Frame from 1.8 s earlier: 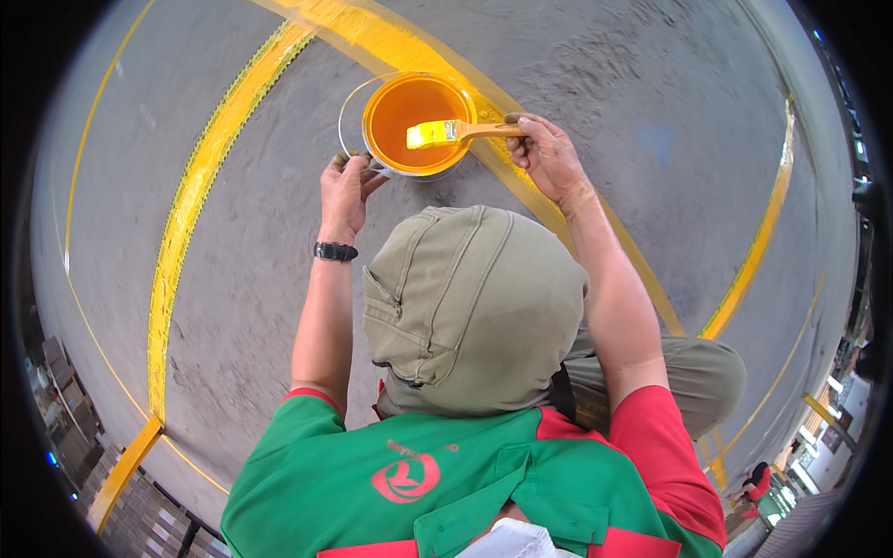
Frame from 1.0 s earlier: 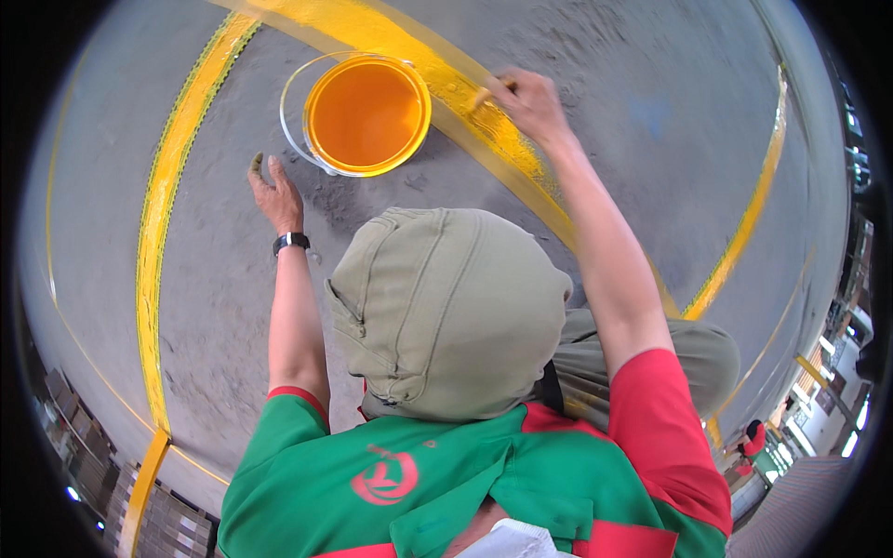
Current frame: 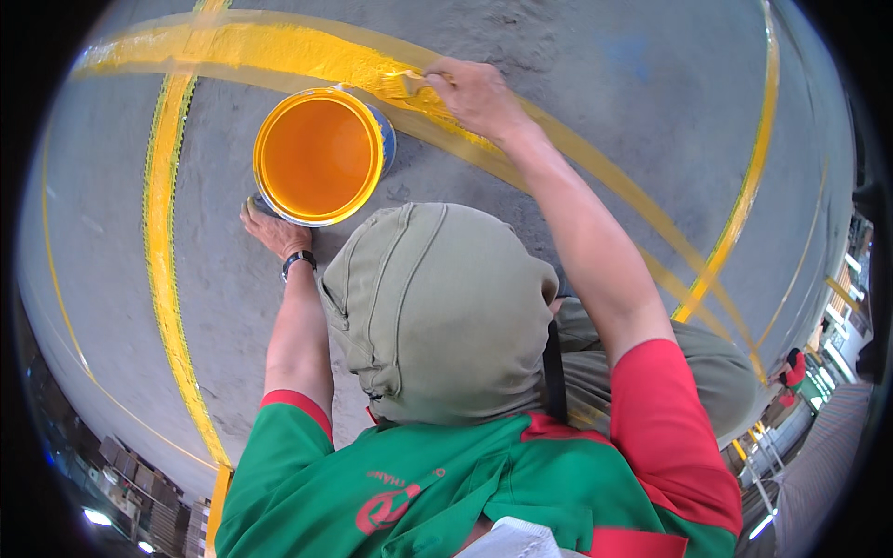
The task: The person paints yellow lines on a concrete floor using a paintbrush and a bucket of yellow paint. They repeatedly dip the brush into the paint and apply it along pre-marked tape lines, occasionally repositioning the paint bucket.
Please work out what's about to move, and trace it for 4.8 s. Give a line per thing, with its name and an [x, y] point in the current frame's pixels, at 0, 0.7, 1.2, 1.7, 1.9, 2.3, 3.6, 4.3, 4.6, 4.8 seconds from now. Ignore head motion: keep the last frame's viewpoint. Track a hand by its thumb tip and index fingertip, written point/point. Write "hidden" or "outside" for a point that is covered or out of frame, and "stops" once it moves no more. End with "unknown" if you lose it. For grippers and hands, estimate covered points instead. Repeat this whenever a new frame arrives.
wooden-handled paintbrush: [414, 81] [365, 48] [363, 62] [420, 80] [459, 104] [500, 122] [474, 101] [473, 100] [503, 108] [488, 118]
right hand: [421, 76]/[424, 68] [380, 46]/[381, 40] [392, 52]/[393, 49] [460, 79]/[457, 77] [494, 102]/[488, 98] [530, 123]/[523, 118] [499, 102]/[495, 92] [511, 109]/[506, 102] [536, 115]/[529, 107] [525, 123]/[521, 115]

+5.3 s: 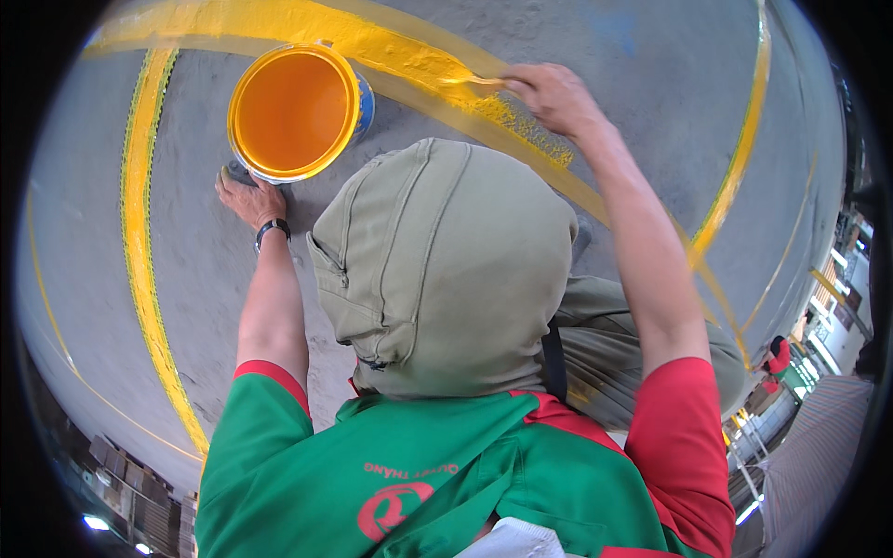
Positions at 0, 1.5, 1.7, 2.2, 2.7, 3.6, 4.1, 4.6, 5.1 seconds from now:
wooden-handled paintbrush: [480, 81] [456, 63] [496, 96] [499, 96] [466, 59] [483, 81] [537, 106] [583, 137] [541, 114]
left hand: [253, 167]/[224, 167] [249, 168]/[222, 168] [251, 167]/[223, 166] [255, 168]/[224, 168] [257, 163]/[224, 165] [299, 233]/[291, 222] [366, 325]/[412, 293] [406, 410]/[438, 379] [401, 431]/[405, 399]
right hand: [510, 81]/[508, 75] [490, 65]/[485, 75] [518, 92]/[512, 101] [533, 104]/[527, 108] [506, 69]/[501, 71] [511, 80]/[495, 77] [537, 89]/[533, 85] [579, 132]/[572, 127] [562, 109]/[555, 102]

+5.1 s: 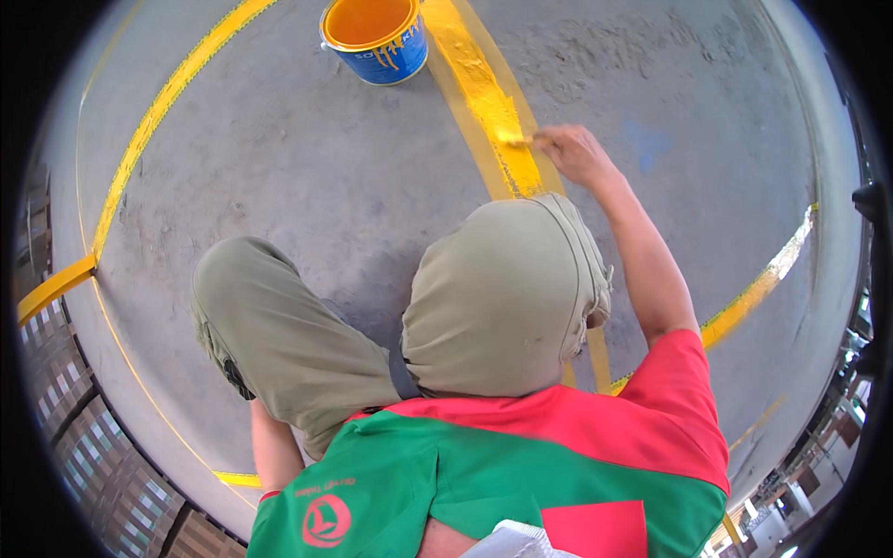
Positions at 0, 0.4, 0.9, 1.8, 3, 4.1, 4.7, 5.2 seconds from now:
blue bucket of yellow paint: [375, 36] [375, 36] [375, 36] [375, 36] [375, 36] [379, 38] [381, 35] [421, 78]
wooden-handled paintbrush: [523, 139] [501, 79] [542, 157] [494, 89] [535, 171] [531, 142] [613, 330] [678, 298]
left hand: [225, 330]/[252, 310] [126, 245]/[143, 201] [252, 195]/[252, 170] [198, 190]/[204, 164] [252, 86]/[258, 88] [330, 38]/[342, 43] [322, 31]/[336, 30] [343, 58]/[364, 59]
right hand: [542, 143]/[541, 139] [520, 82]/[519, 79] [547, 154]/[544, 152] [514, 86]/[509, 83] [551, 162]/[551, 157] [547, 157]/[543, 145] [624, 357]/[628, 345] [719, 346]/[717, 327]

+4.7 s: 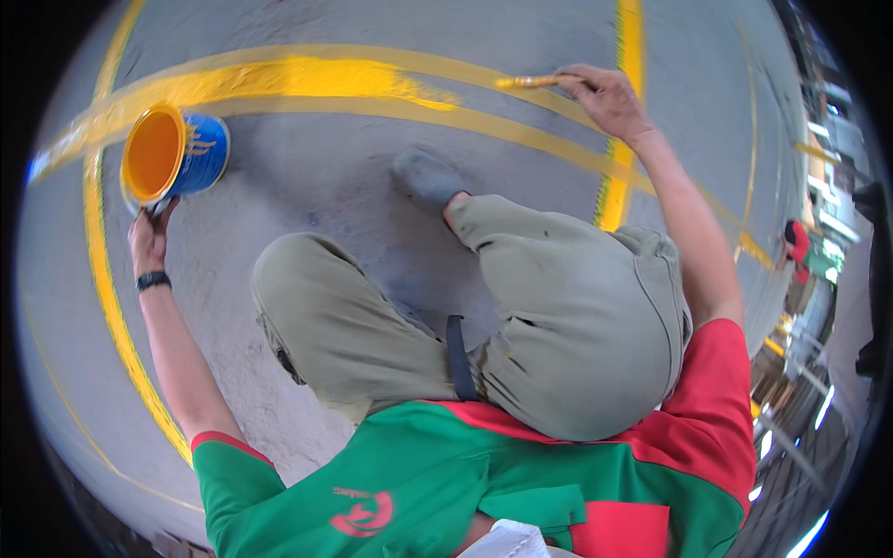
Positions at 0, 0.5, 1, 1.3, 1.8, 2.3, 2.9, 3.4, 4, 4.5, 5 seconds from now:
blue bucket of yellow paint: [174, 155] [216, 132] [218, 145] [226, 147] [224, 143] [225, 149] [223, 147] [215, 174] [214, 182] stops
wooden-handled paintbrush: [536, 81] [528, 3] [200, 121] [224, 112] [255, 102] [277, 98] [298, 75] [320, 55] [275, 75] [209, 81] [274, 81]
left hand: [146, 205]/[153, 193] [170, 192]/[181, 175] [172, 205]/[181, 194] [181, 192]/[187, 188] [178, 187]/[185, 178] [184, 190]/[188, 184] [182, 203]/[185, 194] [180, 223]/[182, 214] [133, 325]/[128, 304] [150, 313]/[144, 290] [143, 349]/[141, 329]
right hand: [568, 86]/[560, 77] outside [218, 94]/[211, 96] [237, 145]/[237, 139] [291, 39]/[289, 57] [313, 39]/[311, 62] [344, 43]/[330, 42] [316, 38]/[313, 38] [287, 55]/[278, 60] [218, 66]/[212, 69] [268, 59]/[265, 63]

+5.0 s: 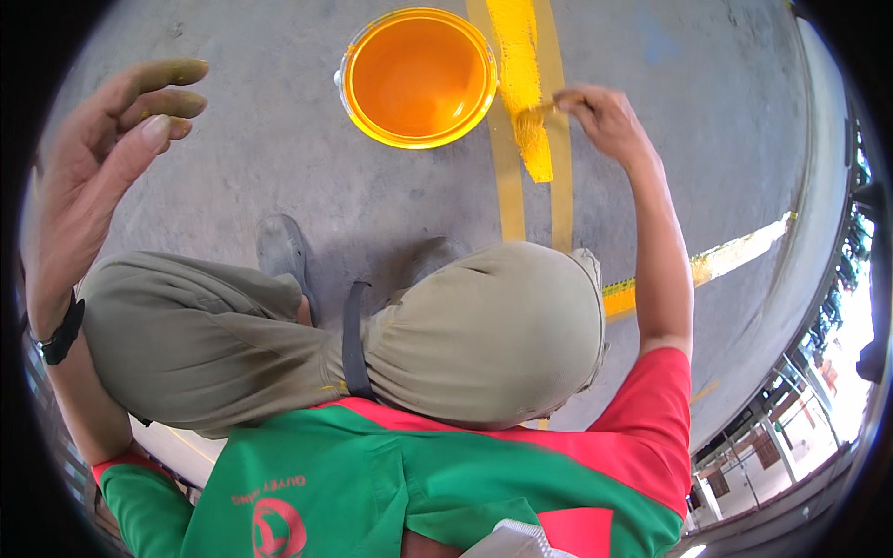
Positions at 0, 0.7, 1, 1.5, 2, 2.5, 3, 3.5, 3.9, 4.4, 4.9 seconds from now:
wooden-handled paintbrush: [541, 110] [540, 40] [534, 89] [545, 56] [545, 99] [550, 56] [555, 48] [558, 118] [542, 127] [548, 69] [562, 220]
left hand: [160, 119]/[190, 73] [146, 133]/[170, 86] [145, 164]/[170, 116] [142, 146]/[164, 89] [141, 170]/[163, 107] [117, 174]/[135, 116] [134, 151]/[151, 100] [142, 150]/[165, 90] [124, 177]/[143, 124] [144, 151]/[161, 96] [137, 142]/[161, 98]
right hand: [569, 101]/[562, 96] [564, 60]/[560, 47] [562, 72]/[554, 61] [574, 72]/[571, 60] [567, 85]/[565, 78] [561, 37]/[566, 32] [574, 52]/[575, 50] [568, 95]/[574, 97] [569, 152]/[559, 134] [581, 75]/[569, 64] [580, 216]/[574, 205]

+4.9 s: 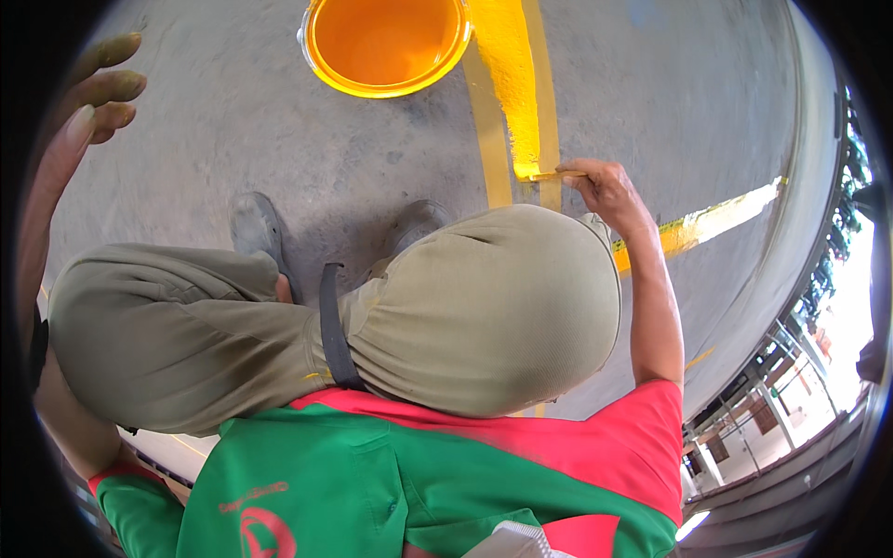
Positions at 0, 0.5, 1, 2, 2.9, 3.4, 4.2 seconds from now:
wooden-handled paintbrush: [550, 174] [536, 79] [537, 34] outside [539, 178] [542, 140] [531, 204]
left hand: [88, 109]/[117, 67] [102, 89]/[122, 53] [121, 76]/[156, 24] [127, 42]/[156, 12] outside outside [246, 99]/[236, 100]
right hand: [570, 169]/[562, 159] [560, 81]/[557, 70] [550, 33]/[546, 20] outside [554, 211]/[540, 195] [558, 148]/[548, 137] [547, 224]/[539, 206]

